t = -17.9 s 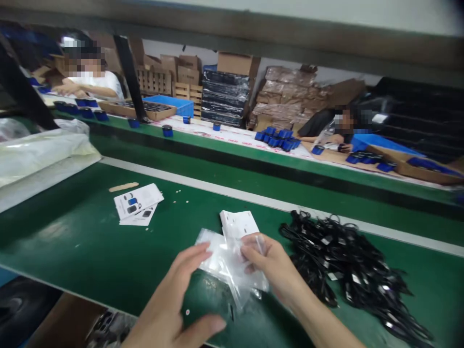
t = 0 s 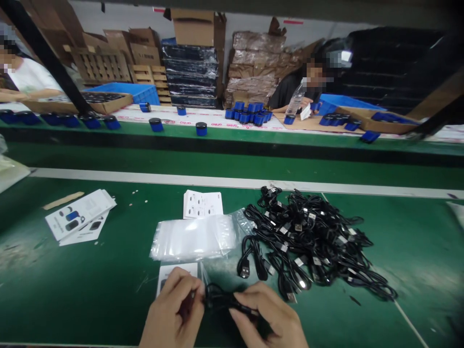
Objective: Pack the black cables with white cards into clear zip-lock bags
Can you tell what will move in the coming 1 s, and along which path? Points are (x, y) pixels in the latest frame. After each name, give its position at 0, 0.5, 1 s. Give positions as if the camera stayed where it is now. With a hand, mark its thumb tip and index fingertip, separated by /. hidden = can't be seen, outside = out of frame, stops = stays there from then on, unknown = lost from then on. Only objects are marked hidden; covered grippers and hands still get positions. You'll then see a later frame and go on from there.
coiled black cable: (228, 301) (223, 301) (219, 301)
left hand: (200, 288)/(203, 301) (197, 293)/(203, 297) (196, 300)/(202, 305)

